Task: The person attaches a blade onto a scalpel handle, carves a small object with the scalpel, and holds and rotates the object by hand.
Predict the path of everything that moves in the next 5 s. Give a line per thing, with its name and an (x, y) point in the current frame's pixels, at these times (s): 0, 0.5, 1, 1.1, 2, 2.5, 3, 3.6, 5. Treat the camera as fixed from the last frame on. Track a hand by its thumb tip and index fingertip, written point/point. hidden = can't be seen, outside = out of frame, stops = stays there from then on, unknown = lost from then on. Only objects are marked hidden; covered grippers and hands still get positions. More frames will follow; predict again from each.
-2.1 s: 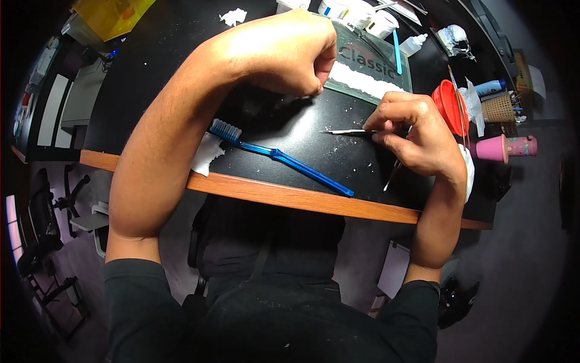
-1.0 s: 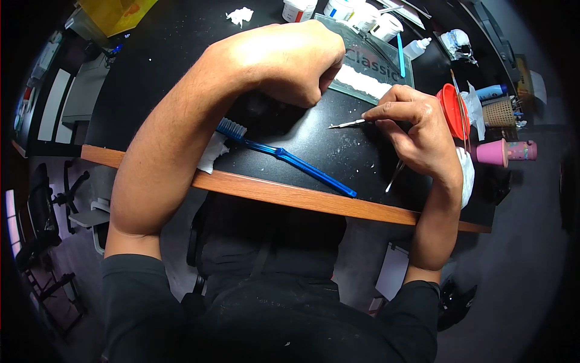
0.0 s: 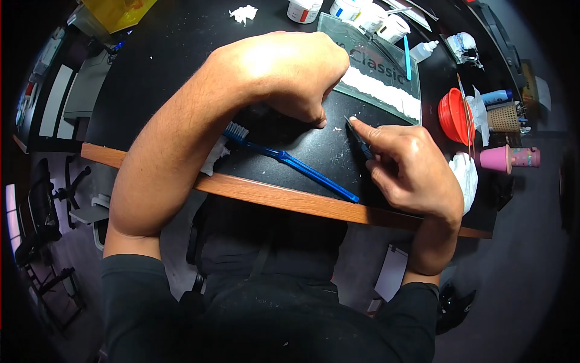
metal scalpel: (365, 149) (358, 152) (353, 154) (353, 155) (352, 152) (351, 150) (350, 150) (350, 149) (357, 147)
left hand: (312, 116)/(303, 94) (318, 118)/(307, 96) (318, 119)/(307, 97) (318, 119)/(307, 97) (318, 119)/(305, 97) (318, 118)/(307, 97) (323, 114)/(311, 93) stops
right hand: (380, 165)/(357, 127) (367, 169)/(353, 139) (364, 168)/(350, 141) (363, 168)/(349, 141) (358, 161)/(352, 144) (356, 162)/(347, 140) (356, 161)/(349, 140) (354, 160)/(348, 141) (368, 156)/(354, 134)

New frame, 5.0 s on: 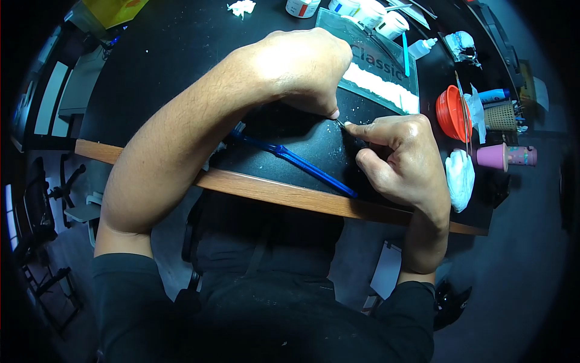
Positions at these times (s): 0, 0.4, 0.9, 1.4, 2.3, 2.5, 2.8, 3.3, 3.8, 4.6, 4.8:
metal scalpel: (357, 142) (357, 143) (357, 143) (356, 142) (352, 146) (349, 149) (346, 150) stops
left hand: (325, 109)/(311, 89) (325, 111)/(313, 89) (325, 110)/(312, 89) (325, 112)/(312, 90) (320, 112)/(307, 91) (315, 110)/(301, 88) (315, 114)/(299, 91) (316, 116)/(299, 91) (313, 115)/(301, 93) (313, 113)/(304, 94) (314, 109)/(304, 91)
right hand: (368, 151)/(354, 129) (368, 152)/(354, 132) (368, 151)/(356, 134) (367, 152)/(356, 135) (360, 155)/(354, 139) (359, 157)/(351, 143) (356, 160)/(347, 145) (354, 160)/(346, 143) (357, 158)/(347, 140) (353, 159)/(344, 142) (351, 159)/(343, 144)

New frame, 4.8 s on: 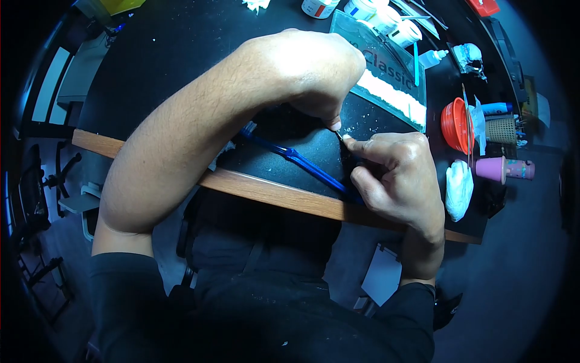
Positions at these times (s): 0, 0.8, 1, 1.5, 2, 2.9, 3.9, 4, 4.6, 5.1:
metal scalpel: (353, 155) (357, 149) (356, 149) (356, 149) (355, 150) (368, 147) (362, 154) (362, 155) (368, 154) (359, 158)
left hand: (327, 113)/(318, 94) (328, 111)/(316, 93) (325, 110)/(315, 92) (326, 110)/(315, 93) (327, 113)/(315, 93) (338, 114)/(321, 92) (339, 93)/(322, 70) (340, 93)/(321, 68) (328, 101)/(313, 76) (329, 105)/(314, 80)
right hand: (362, 166)/(354, 150) (365, 157)/(357, 143) (364, 158)/(356, 144) (363, 157)/(356, 143) (361, 157)/(356, 145) (378, 158)/(366, 135) (372, 169)/(360, 147) (372, 171)/(359, 149) (379, 169)/(367, 144) (367, 173)/(359, 150)

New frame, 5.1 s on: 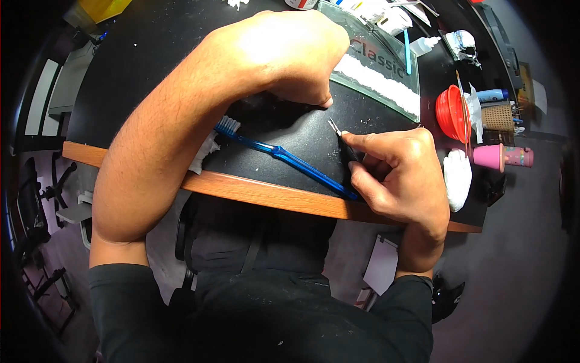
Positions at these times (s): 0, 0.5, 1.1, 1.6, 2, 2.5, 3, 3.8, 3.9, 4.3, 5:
metal scalpel: (351, 152) (353, 137) (346, 126) (360, 143) (356, 147) (356, 145) (353, 146) (351, 148) (350, 147) (352, 146) (347, 146)
left hand: (317, 98)/(300, 72) (328, 84)/(304, 61) (328, 82)/(301, 58) (329, 102)/(313, 78) (325, 106)/(305, 81) (321, 111)/(296, 92) (321, 113)/(299, 88) (320, 113)/(298, 88) (320, 112)/(299, 87) stops
right hand: (361, 167)/(351, 143) (386, 146)/(363, 133) (383, 136)/(358, 125) (373, 156)/(364, 139) (364, 161)/(359, 143) (366, 158)/(359, 140) (364, 158)/(358, 144) (360, 160)/(356, 146) (358, 159)/(356, 145) (358, 159)/(357, 145) (353, 159)/(353, 145)

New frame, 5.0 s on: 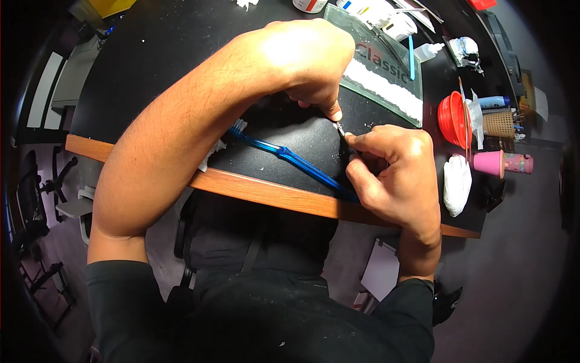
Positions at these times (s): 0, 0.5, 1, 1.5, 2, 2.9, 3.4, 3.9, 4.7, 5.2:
metal scalpel: (351, 149) (350, 148) (350, 149) (346, 152) (343, 153) (343, 152) (343, 152) (382, 135) (361, 148) (360, 148)
left hand: (323, 114)/(305, 86) (323, 115)/(306, 85) (324, 115)/(304, 88) (322, 116)/(304, 89) (319, 117)/(301, 87) (318, 118)/(300, 88) (311, 106)/(286, 84) (315, 103)/(287, 81) (319, 107)/(294, 81) (323, 109)/(297, 80)
right hand: (357, 162)/(358, 148) (354, 160)/(356, 149) (353, 161)/(353, 148) (355, 161)/(349, 143) (353, 161)/(346, 144) (346, 163)/(347, 151) (351, 163)/(351, 152) (389, 147)/(385, 128) (369, 158)/(364, 142) (366, 162)/(361, 139)

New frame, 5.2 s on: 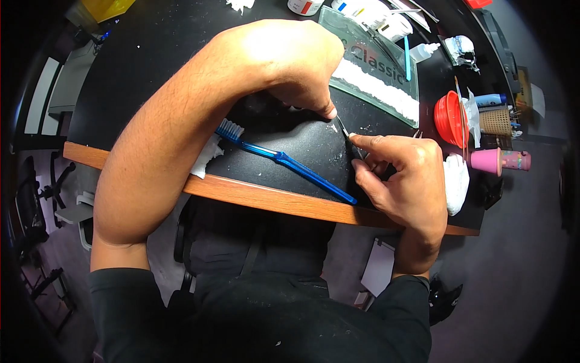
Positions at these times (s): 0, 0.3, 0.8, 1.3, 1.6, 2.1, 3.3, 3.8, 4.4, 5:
metal scalpel: (357, 151) (359, 149) (358, 151) (351, 151) (350, 151) (348, 153) (345, 153) (342, 152) stops
left hand: (320, 113)/(293, 84) (324, 106)/(297, 77) (338, 114)/(310, 82) (329, 118)/(293, 99) (331, 120)/(297, 102) (329, 120)/(296, 101) stops
right hand: (363, 164)/(358, 141) (365, 164)/(357, 138) (364, 165)/(357, 140) (358, 163)/(350, 143) (356, 165)/(351, 145) (353, 163)/(350, 148) (350, 163)/(349, 151) (347, 165)/(348, 152) (347, 160)/(343, 144) (340, 162)/(340, 147)

